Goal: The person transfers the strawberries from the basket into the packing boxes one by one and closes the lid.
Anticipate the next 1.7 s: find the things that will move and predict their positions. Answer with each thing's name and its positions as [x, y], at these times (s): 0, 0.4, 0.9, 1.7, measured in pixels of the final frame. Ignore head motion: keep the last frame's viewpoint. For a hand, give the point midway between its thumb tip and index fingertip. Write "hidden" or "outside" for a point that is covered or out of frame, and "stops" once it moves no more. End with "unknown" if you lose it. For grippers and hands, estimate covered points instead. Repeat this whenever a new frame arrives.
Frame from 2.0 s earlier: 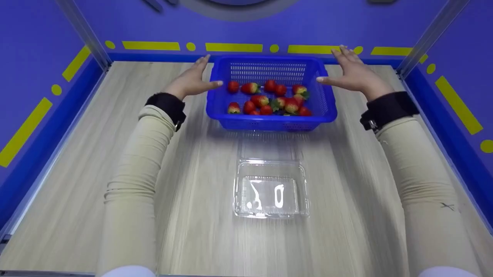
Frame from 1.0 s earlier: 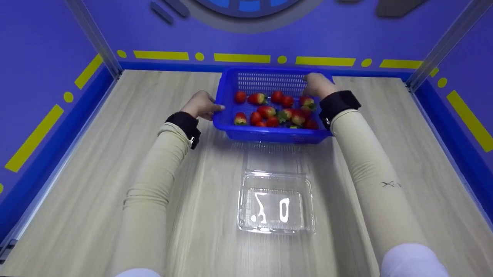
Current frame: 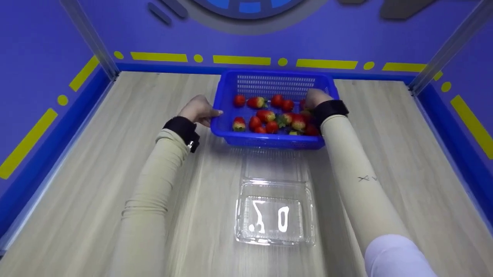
large strawberry with leafy top: [305, 105] [304, 106] [304, 100] [309, 69]
left hand: [221, 118] [222, 118] [221, 119] [220, 96]
right hand: [311, 112] [311, 113] [310, 108] [307, 75]

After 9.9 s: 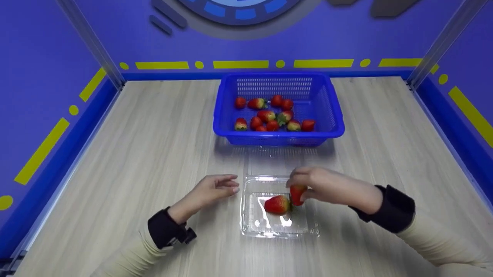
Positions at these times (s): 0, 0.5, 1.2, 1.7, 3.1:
long strawberry with pale top: [297, 194] [295, 210] [292, 216] stops
left hand: [241, 185] [249, 204] [250, 206] [248, 204] [215, 103]
right hand: [297, 196] [298, 211] [291, 215] [292, 215] [300, 88]

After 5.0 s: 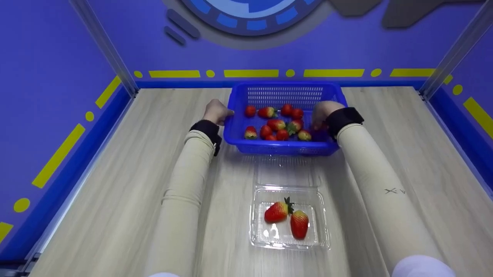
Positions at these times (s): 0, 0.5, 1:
small red strawberry: [317, 128] [314, 104] [312, 109]
left hand: [233, 117] [235, 91] [252, 116]
right hand: [321, 131] [315, 111] [312, 114]

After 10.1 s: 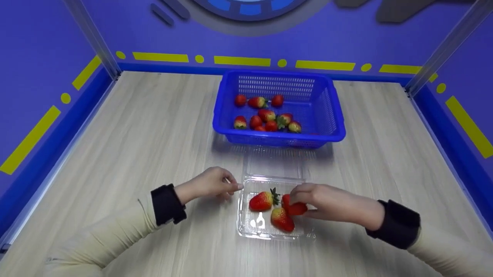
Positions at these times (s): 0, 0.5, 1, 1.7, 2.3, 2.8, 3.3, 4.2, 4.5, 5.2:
small strawberry with thin stem: [297, 208] [293, 216] stops
left hand: [242, 192] [246, 201] [246, 201] [212, 122] [221, 100] [224, 104] [225, 106] stops
right hand: [300, 212] [295, 219] [297, 221] [298, 201] [307, 77] [297, 82] [286, 93] [281, 106] [281, 110] [285, 114]

